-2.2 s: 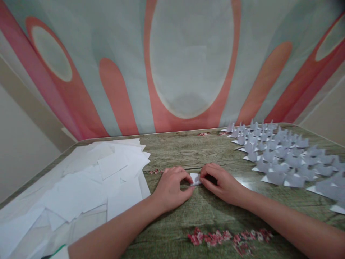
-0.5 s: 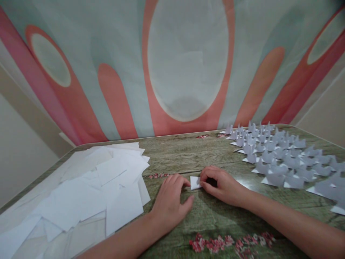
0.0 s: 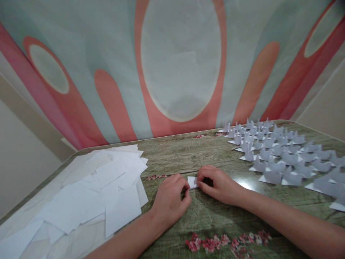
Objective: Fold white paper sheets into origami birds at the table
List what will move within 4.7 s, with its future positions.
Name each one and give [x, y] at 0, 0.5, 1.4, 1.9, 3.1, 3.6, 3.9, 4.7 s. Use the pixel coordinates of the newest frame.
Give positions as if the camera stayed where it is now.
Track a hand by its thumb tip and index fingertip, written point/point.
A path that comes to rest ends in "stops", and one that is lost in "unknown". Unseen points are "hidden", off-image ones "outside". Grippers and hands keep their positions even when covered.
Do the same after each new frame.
left hand: [185, 192]/[189, 192] [185, 192]/[187, 191] [192, 202]/[197, 190] [195, 206]/[195, 189] [193, 205]/[196, 191] [192, 205]/[197, 188] [192, 204]/[197, 188] [194, 203]/[198, 187]
right hand: [201, 184]/[200, 186] [201, 183]/[200, 186] [200, 183]/[200, 186] [200, 184]/[200, 186] [199, 181]/[200, 183] [199, 181]/[199, 183] [199, 181]/[199, 182] [207, 189]/[196, 188]

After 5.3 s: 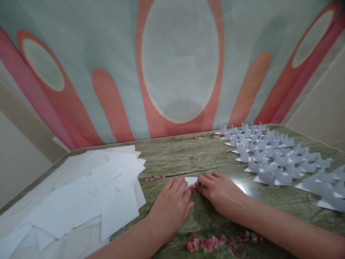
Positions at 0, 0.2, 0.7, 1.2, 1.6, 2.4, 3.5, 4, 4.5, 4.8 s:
left hand: [193, 204]/[193, 188] [192, 204]/[190, 189] [187, 198]/[185, 196] [185, 201]/[194, 190] [185, 200]/[193, 192] [194, 205]/[199, 194] [179, 189]/[189, 177] [184, 189]/[188, 183] [188, 193]/[190, 191] [187, 192]/[188, 192]
right hand: [201, 192]/[198, 189] [201, 191]/[198, 189] [205, 190]/[197, 189] [207, 187]/[195, 189] [201, 188]/[196, 187] [202, 185]/[194, 184] [196, 187]/[192, 185] [195, 192]/[190, 189] stops

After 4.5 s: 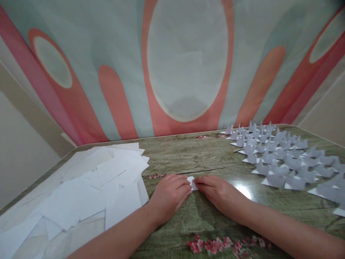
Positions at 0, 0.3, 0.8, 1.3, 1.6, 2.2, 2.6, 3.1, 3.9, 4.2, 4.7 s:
left hand: [191, 192]/[194, 190] [191, 191]/[192, 191] [191, 188]/[194, 190] [193, 190]/[195, 191] [192, 187]/[195, 190] [191, 185]/[193, 188] [191, 185]/[193, 188] [190, 189]/[195, 187] [186, 196]/[192, 187] stops
right hand: [200, 190]/[193, 188] [201, 191]/[194, 191] [200, 190]/[195, 193] [199, 187]/[195, 188] [200, 187]/[195, 187] [201, 187]/[196, 187] [212, 189]/[196, 190] [207, 196]/[194, 191] stops

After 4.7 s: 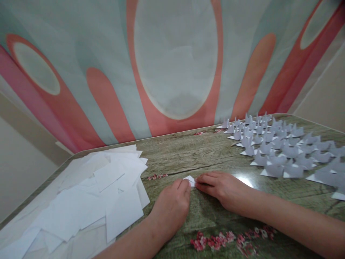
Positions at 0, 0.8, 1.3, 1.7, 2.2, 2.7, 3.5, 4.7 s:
small folded white paper: [190, 181] [192, 182] [192, 182] [191, 182] [192, 183] [200, 164] stops
left hand: [186, 196]/[191, 188] [189, 195]/[196, 183] [184, 196]/[192, 185] [182, 188]/[188, 185] [191, 188]/[187, 179] [201, 167]/[199, 163] [197, 162]/[200, 160] [199, 163]/[195, 161]
right hand: [205, 193]/[195, 191] [204, 192]/[196, 190] [206, 193]/[197, 190] [203, 190]/[196, 189] [208, 182]/[195, 183] [207, 167]/[198, 164] [207, 166]/[202, 169] [207, 168]/[200, 157]

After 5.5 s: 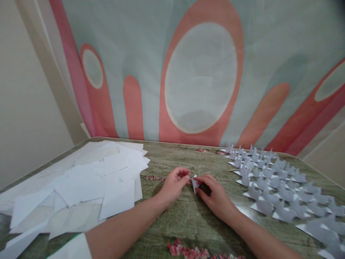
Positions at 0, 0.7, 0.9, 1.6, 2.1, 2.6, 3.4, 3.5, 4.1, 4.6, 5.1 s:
small folded white paper: [195, 183] [195, 185] [196, 183] [196, 182] [194, 181] [194, 178] stops
left hand: [191, 177]/[190, 173] [194, 189]/[198, 178] [195, 189]/[197, 176] [195, 183]/[195, 174] [193, 180]/[196, 177] [191, 179]/[194, 175] [191, 179]/[191, 172] [191, 179]/[191, 172] [191, 177]/[190, 171] [191, 177]/[190, 171] [193, 181]/[193, 172]
right hand: [200, 189]/[193, 181] [201, 187]/[196, 182] [200, 184]/[197, 181] [202, 181]/[199, 178] [200, 184]/[197, 179] stops

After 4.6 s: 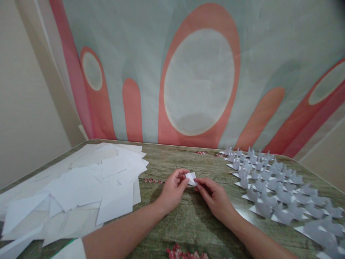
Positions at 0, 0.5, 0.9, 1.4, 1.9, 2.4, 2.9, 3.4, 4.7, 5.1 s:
left hand: [190, 179]/[189, 173] [193, 184]/[192, 175] [194, 187]/[196, 178] [195, 184]/[192, 177] [194, 183]/[192, 180] [196, 185]/[196, 183] [198, 188]/[198, 185] [198, 188]/[199, 185] [196, 186]/[197, 184] [192, 189]/[199, 190]
right hand: [199, 186]/[193, 183] [198, 186]/[194, 182] [197, 187]/[198, 187] [199, 190]/[195, 184] [198, 188]/[195, 184] [198, 185]/[198, 180] [200, 184]/[198, 180] [201, 184]/[199, 182] [198, 184]/[195, 181] [195, 187]/[196, 174]

